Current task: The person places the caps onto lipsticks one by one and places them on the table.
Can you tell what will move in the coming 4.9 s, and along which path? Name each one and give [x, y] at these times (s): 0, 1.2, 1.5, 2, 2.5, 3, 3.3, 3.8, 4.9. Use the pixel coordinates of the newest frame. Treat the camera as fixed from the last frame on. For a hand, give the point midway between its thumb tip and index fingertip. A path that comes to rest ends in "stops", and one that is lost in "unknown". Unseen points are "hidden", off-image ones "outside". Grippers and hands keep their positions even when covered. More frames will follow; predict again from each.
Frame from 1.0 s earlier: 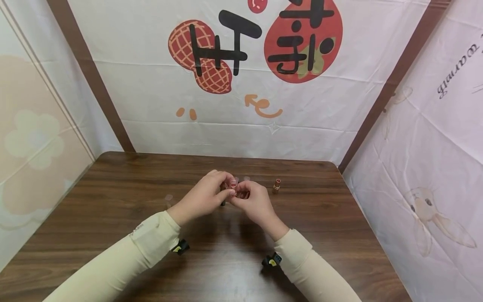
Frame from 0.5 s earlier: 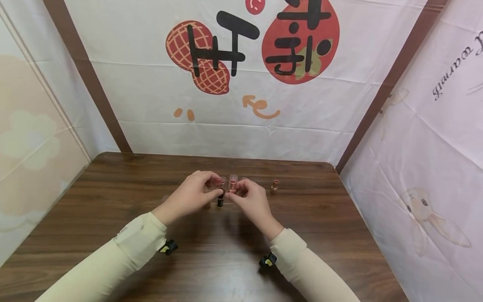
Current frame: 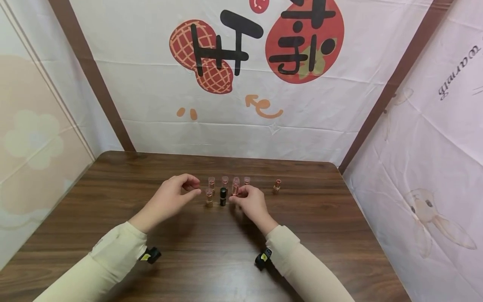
rose-gold lipstick with clear cap: [235, 188] [236, 196] stops
red lipstick in rose-gold tube: [277, 185] [277, 185] [277, 185] [277, 186] [278, 186] [277, 186] [278, 186] [275, 183] [236, 187]
clear plastic lipstick cap: [171, 201] [171, 201] [171, 201] [170, 200] [170, 201] [172, 198] [179, 187] [190, 177] [229, 171]
left hand: [191, 188] [167, 187] [166, 191] [164, 198] [164, 201] [165, 198] [173, 188] [182, 176] [220, 172]
right hand: [224, 196] [228, 196] [235, 192] [258, 180] [269, 179] [267, 187] [266, 190] [264, 186] [226, 193]

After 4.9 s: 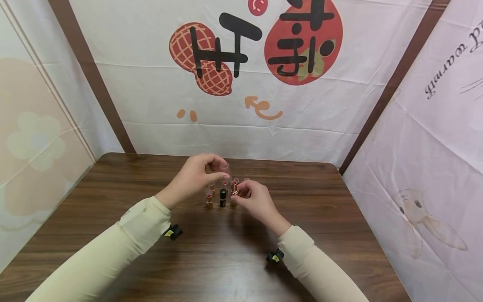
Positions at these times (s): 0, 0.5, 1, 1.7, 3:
red lipstick in rose-gold tube: [235, 188] [233, 187] [233, 187] [238, 183] [246, 198]
clear plastic lipstick cap: [226, 172] [231, 179] [232, 179] [239, 177] [246, 193]
left hand: [218, 173] [223, 181] [224, 181] [222, 184] [195, 195]
right hand: [224, 194] [221, 190] [220, 189] [228, 191] [237, 201]

